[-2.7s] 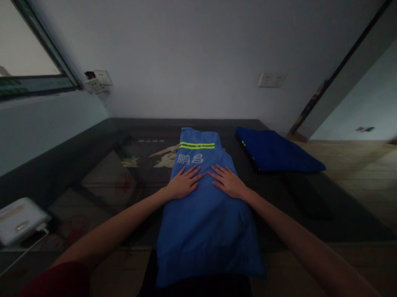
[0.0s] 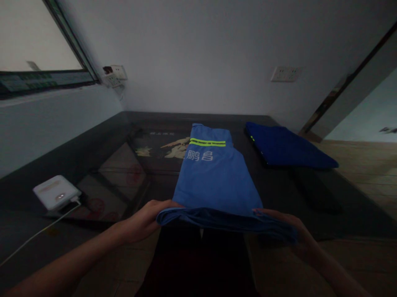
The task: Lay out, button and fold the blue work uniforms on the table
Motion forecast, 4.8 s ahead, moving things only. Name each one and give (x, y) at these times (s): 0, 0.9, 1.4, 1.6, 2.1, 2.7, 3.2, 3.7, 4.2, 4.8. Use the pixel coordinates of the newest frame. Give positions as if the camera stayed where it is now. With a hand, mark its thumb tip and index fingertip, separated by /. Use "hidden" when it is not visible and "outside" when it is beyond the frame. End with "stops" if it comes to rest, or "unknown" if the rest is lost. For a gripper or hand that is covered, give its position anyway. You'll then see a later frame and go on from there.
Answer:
light blue work uniform: (216, 181) (224, 177) (231, 173) (224, 169) (217, 180) stops

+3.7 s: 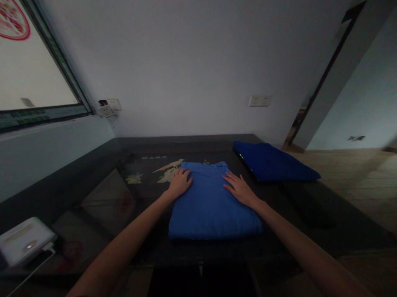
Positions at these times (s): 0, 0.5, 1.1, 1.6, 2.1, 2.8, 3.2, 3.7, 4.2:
light blue work uniform: (210, 202) (210, 202) (210, 202) (210, 202) (210, 202) (209, 193) (208, 194) (208, 197) (209, 203)
left hand: (192, 177)/(191, 170) (193, 172)/(191, 165) (183, 168)/(184, 163) (174, 209)/(172, 206) (173, 235)/(171, 229) (177, 221)/(176, 221) (176, 224)/(174, 224) (174, 220)/(171, 226) (175, 227)/(169, 218)
right hand: (224, 184)/(222, 176) (222, 179)/(221, 171) (230, 174)/(227, 168) (265, 222)/(268, 221) (254, 231)/(259, 233) (256, 216)/(264, 223) (259, 220)/(262, 225) (262, 213)/(264, 220) (268, 213)/(267, 221)

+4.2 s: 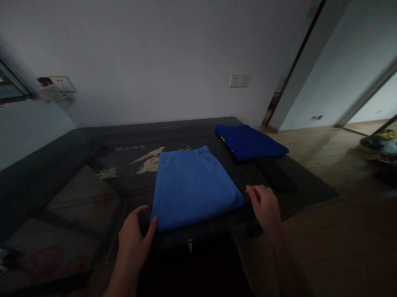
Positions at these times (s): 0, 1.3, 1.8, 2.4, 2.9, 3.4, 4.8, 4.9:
left hand: (156, 216)/(150, 208) (177, 226)/(178, 203) (157, 234)/(150, 218) (156, 215)/(151, 213) (154, 221)/(151, 215) (156, 229)/(147, 212) (186, 218)/(191, 199) (186, 217)/(190, 199)
right hand: (245, 189)/(245, 195) (215, 181)/(216, 172) (253, 202)/(251, 199) (246, 196)/(244, 197) (245, 192)/(243, 189) (242, 191)/(241, 183) (212, 184)/(217, 171) (211, 177)/(216, 165)

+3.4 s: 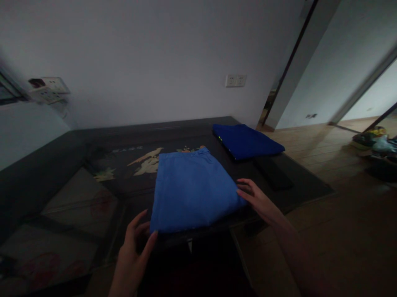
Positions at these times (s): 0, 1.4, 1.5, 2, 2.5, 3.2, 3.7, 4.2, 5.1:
light blue work uniform: (191, 189) (192, 190) (192, 190) (192, 190) (192, 190) (192, 190) (194, 192) (191, 191) (206, 154)
left hand: (155, 230)/(146, 213) (185, 218)/(189, 199) (185, 217)/(189, 199) (188, 212)/(190, 195) (191, 216)/(189, 195) (158, 172)/(159, 167) (164, 160)/(163, 160) (169, 159)/(169, 155) (178, 129)/(179, 124)
right hand: (240, 190)/(238, 182) (210, 183)/(216, 171) (209, 177)/(214, 165) (194, 157)/(198, 152) (194, 157)/(198, 151) (223, 163)/(222, 157) (230, 181)/(229, 174) (223, 185)/(219, 183) (237, 157)/(233, 148)

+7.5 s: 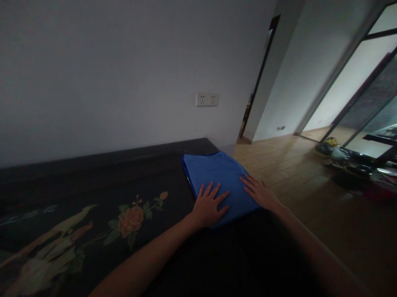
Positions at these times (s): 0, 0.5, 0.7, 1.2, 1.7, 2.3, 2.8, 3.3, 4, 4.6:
left hand: (229, 208)/(230, 192) (230, 209)/(233, 198) (235, 217)/(236, 200) (235, 217)/(236, 201) (235, 217)/(236, 201) (233, 218)/(234, 203) (190, 242)/(199, 235) outside outside outside
right hand: (244, 189)/(240, 178) (210, 170)/(209, 164) (188, 169)/(188, 161) (197, 163)/(197, 155) unknown

